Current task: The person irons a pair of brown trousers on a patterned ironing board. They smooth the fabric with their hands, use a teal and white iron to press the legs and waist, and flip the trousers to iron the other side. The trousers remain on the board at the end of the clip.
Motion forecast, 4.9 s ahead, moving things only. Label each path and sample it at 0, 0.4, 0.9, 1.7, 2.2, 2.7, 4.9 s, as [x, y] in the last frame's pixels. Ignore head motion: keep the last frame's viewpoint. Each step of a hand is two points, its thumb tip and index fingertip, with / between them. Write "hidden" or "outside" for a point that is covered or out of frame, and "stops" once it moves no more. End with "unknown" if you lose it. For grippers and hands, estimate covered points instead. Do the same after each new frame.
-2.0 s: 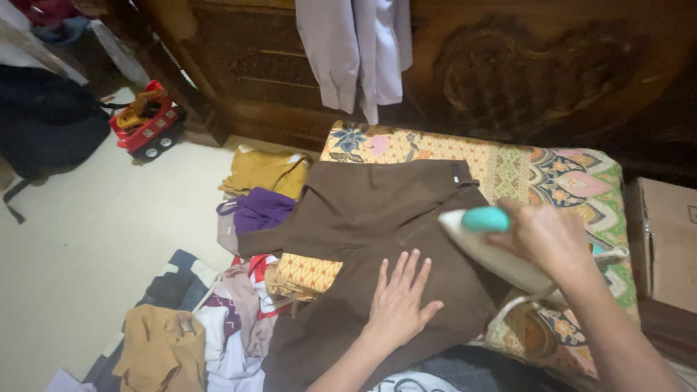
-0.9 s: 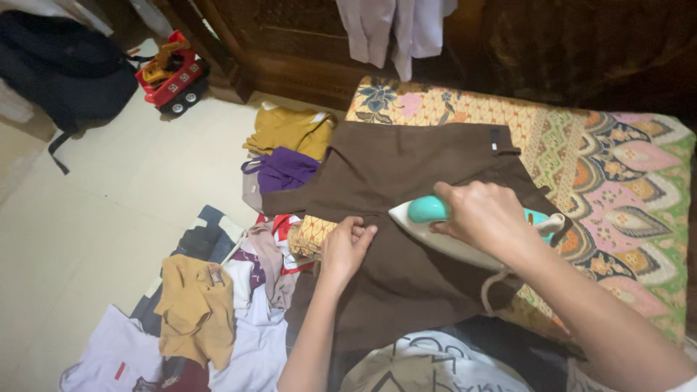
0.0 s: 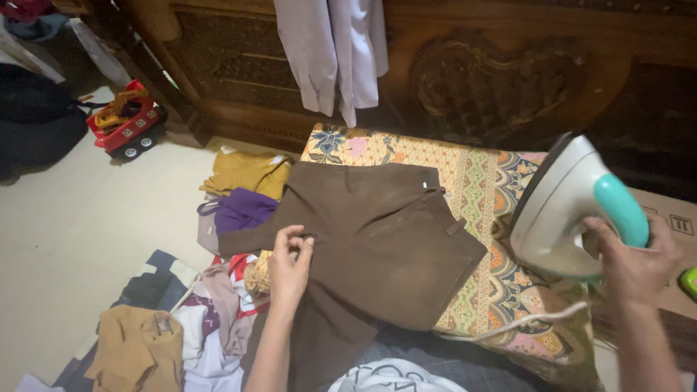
brown trousers: [365, 242] [365, 242] [359, 245] [347, 254] [359, 259] [265, 196] [339, 252]
left hand: [311, 243]/[302, 231] [414, 309]/[409, 285] [422, 312]/[428, 289] [432, 280]/[479, 266] [420, 197]/[441, 181] [14, 26]/outside unknown
right hand: [589, 220]/[615, 220] [575, 221]/[606, 229] [569, 270]/[614, 268] [428, 281]/[423, 267] [387, 279]/[385, 263] [449, 242]/[438, 229] [614, 255]/[625, 254]

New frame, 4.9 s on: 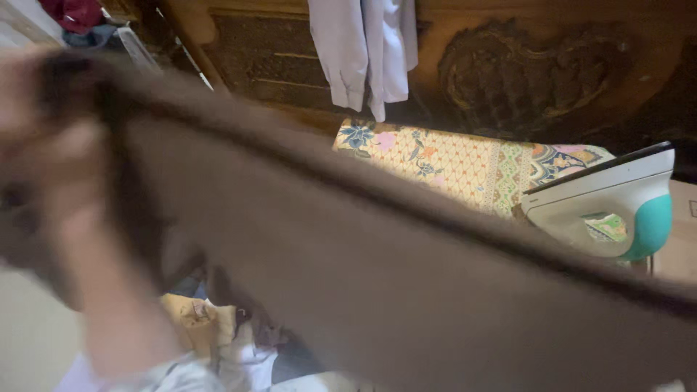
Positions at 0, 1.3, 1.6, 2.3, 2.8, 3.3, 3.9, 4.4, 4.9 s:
brown trousers: [359, 245] [434, 239] [439, 253] [431, 266] [418, 257] [400, 250] [413, 258] [419, 261] [430, 263]
right hand: [650, 254]/[663, 253] [650, 300]/[665, 295] [630, 346]/[638, 347] [609, 369]/[618, 356] [587, 297]/[586, 294] [552, 321]/[555, 312] [594, 353]/[602, 341] [596, 303]/[605, 312] [607, 313]/[641, 291]

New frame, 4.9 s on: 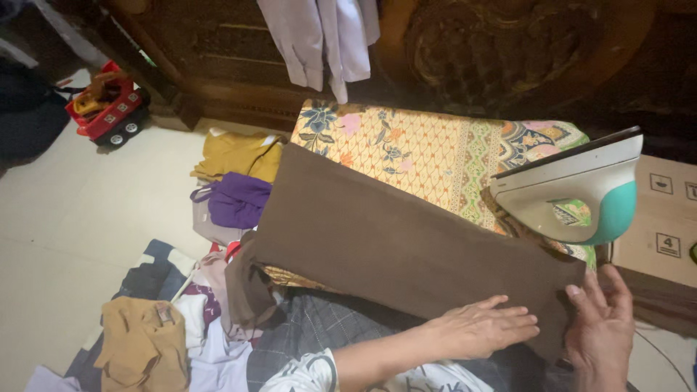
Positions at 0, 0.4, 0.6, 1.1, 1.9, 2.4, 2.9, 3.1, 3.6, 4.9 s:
teal and white iron: [575, 191] [575, 191] [563, 185] outside [468, 271] [433, 259] [500, 239] [418, 210] [338, 174] [515, 270]
brown trousers: [403, 250] [380, 238] stops
left hand: [501, 342]/[534, 329] [529, 355]/[541, 309] [532, 349]/[537, 297] [529, 334]/[538, 290] [348, 228]/[330, 197] [322, 214]/[302, 186] [303, 207]/[284, 180] [296, 207]/[280, 184] [267, 216]/[254, 201] [270, 220]/[262, 213]
right hand: [574, 290]/[606, 268] [585, 273]/[635, 263] [563, 222]/[574, 213] outside [467, 276]/[487, 245] [437, 261]/[455, 231] [497, 230]/[528, 199] [409, 207]/[435, 181] [320, 169]/[336, 140] [523, 267]/[540, 247]

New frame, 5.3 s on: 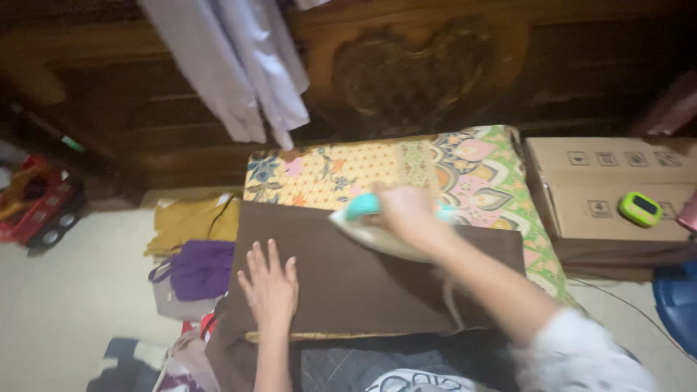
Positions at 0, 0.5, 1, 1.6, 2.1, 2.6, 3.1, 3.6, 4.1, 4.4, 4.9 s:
teal and white iron: [387, 226] [469, 253] [504, 264] [469, 255] [342, 244] [293, 246] [279, 247] [336, 252] [410, 314] [477, 265] [396, 238]
left hand: [291, 261]/[267, 242] [295, 263]/[272, 241] [344, 290]/[322, 260] [439, 350]/[449, 327] [251, 292]/[222, 279] [230, 302]/[229, 282] [233, 302]/[237, 286] [237, 295]/[229, 276] [266, 277]/[244, 255] [291, 275]/[274, 249] [333, 275]/[309, 247]
right hand: [370, 224]/[383, 200] [449, 249]/[459, 222] [486, 257]/[503, 227] [458, 255]/[465, 217] [323, 242]/[325, 213] [275, 253]/[269, 216] [257, 253]/[254, 225] [319, 253]/[321, 229] [396, 325]/[395, 291] [461, 264]/[477, 236] [373, 236]/[383, 212]

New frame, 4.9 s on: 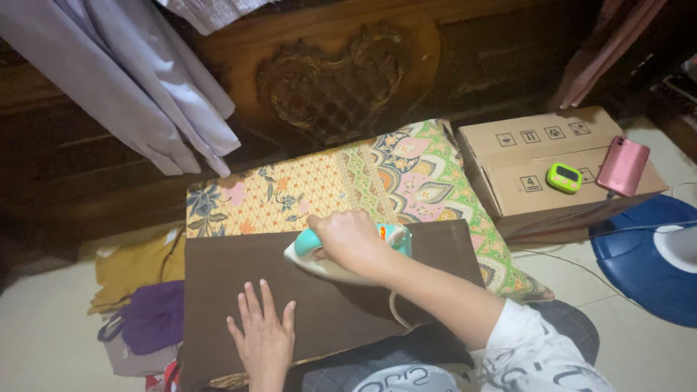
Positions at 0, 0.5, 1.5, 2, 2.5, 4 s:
teal and white iron: [343, 253] [427, 246] [333, 254] [276, 255] [274, 264] [271, 251]
left hand: [292, 305]/[260, 282] [286, 312]/[253, 291] [260, 315]/[211, 300] [252, 312]/[198, 305] [236, 315]/[186, 311] [235, 318]/[181, 321]
right hand: [319, 256]/[324, 230] [406, 244]/[410, 209] [310, 257]/[309, 226] [252, 257]/[254, 232] [248, 271]/[246, 243] [242, 258]/[247, 226]

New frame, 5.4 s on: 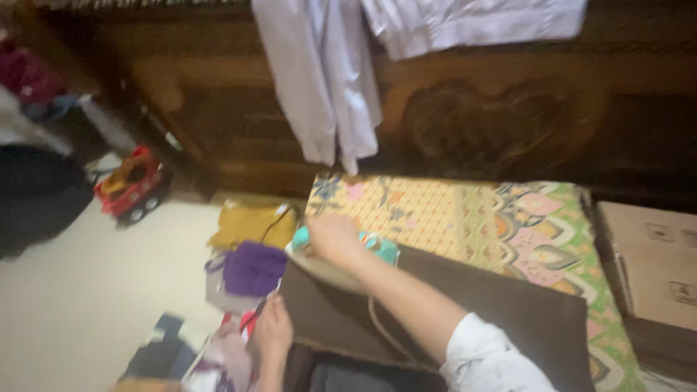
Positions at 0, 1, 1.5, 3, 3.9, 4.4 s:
teal and white iron: [338, 259] [358, 310] [488, 345] [496, 297] [527, 353] [424, 278]
left hand: [276, 298]/[275, 289] [277, 303]/[283, 292] [292, 300]/[276, 278] [345, 290]/[323, 262] [338, 293]/[316, 268] [330, 292]/[312, 269]
right hand: [306, 256]/[313, 232] [336, 316]/[339, 288] [459, 342]/[471, 308] [471, 286]/[490, 267] [515, 354]/[518, 326] [401, 270]/[415, 245]

